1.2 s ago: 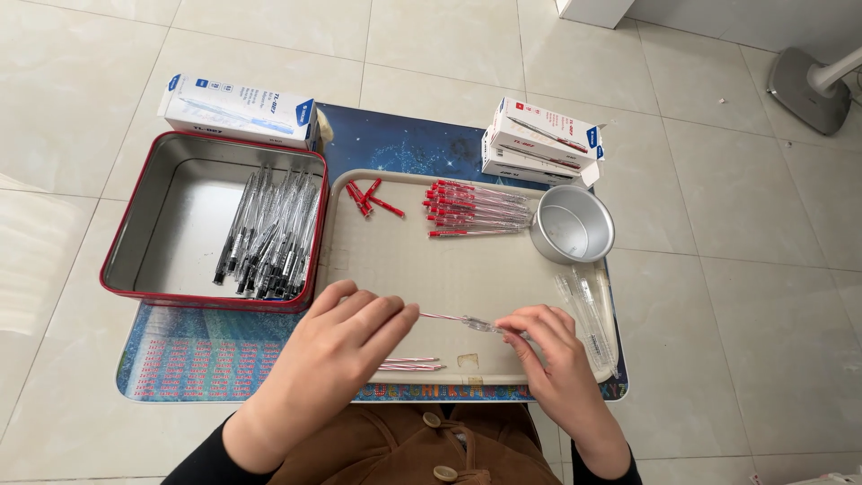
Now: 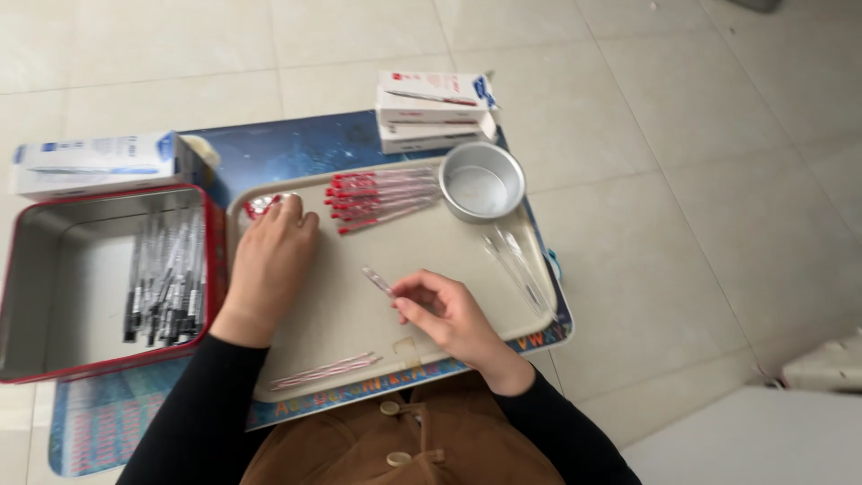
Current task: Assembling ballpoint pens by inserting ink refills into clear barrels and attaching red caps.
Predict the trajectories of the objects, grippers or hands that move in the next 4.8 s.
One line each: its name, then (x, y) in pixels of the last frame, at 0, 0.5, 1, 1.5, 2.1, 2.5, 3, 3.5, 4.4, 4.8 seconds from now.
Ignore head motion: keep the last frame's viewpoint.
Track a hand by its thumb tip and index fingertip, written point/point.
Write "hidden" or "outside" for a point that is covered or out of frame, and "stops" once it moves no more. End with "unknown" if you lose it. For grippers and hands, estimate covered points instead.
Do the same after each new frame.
clear pen barrel: (389, 291) (379, 302) (375, 309) (375, 312) (381, 324) (375, 317) (379, 320) (380, 315) (386, 316) (378, 315)
red pen cap: hidden (297, 299) (296, 303) (306, 308) (337, 318) (336, 303) (349, 309) (346, 306) (354, 296) (345, 306)
left hand: (307, 230)/(306, 231) (272, 282)/(288, 269) (271, 292)/(288, 281) (294, 296)/(311, 265) (293, 311)/(328, 256) (312, 290)/(370, 288) (328, 297)/(360, 281) (374, 320)/(365, 307) (376, 319)/(338, 281) (368, 316)/(339, 276)
right hand: (397, 304)/(390, 294) (392, 310)/(378, 305) (386, 315)/(375, 314) (385, 319)/(373, 316) (382, 325)/(369, 323) (382, 324)/(369, 306) (383, 326)/(368, 306) (382, 323)/(377, 315) (387, 317)/(383, 318) (380, 327)/(380, 322)

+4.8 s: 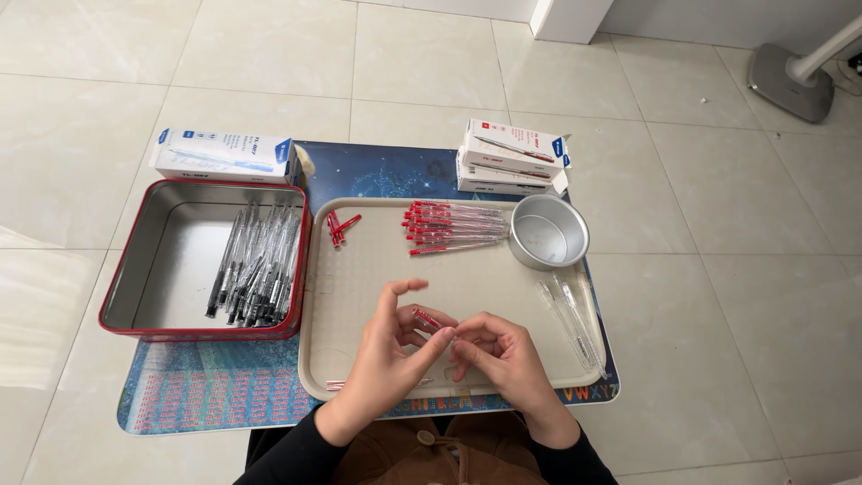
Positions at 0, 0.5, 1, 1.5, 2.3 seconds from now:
clear pen barrel: (455, 334) (473, 339) (471, 211) hidden hidden
red pen cap: (428, 319) (435, 327) (438, 205) hidden hidden
left hand: (451, 332)/(428, 290) (429, 335)/(434, 322) (435, 194)/(432, 199) (350, 211)/(384, 196) (340, 246)/(340, 237)
right hand: (452, 346)/(450, 341) (458, 341)/(460, 334) (487, 321)/(478, 313) (489, 321)/(479, 315) (546, 271)/(544, 246)

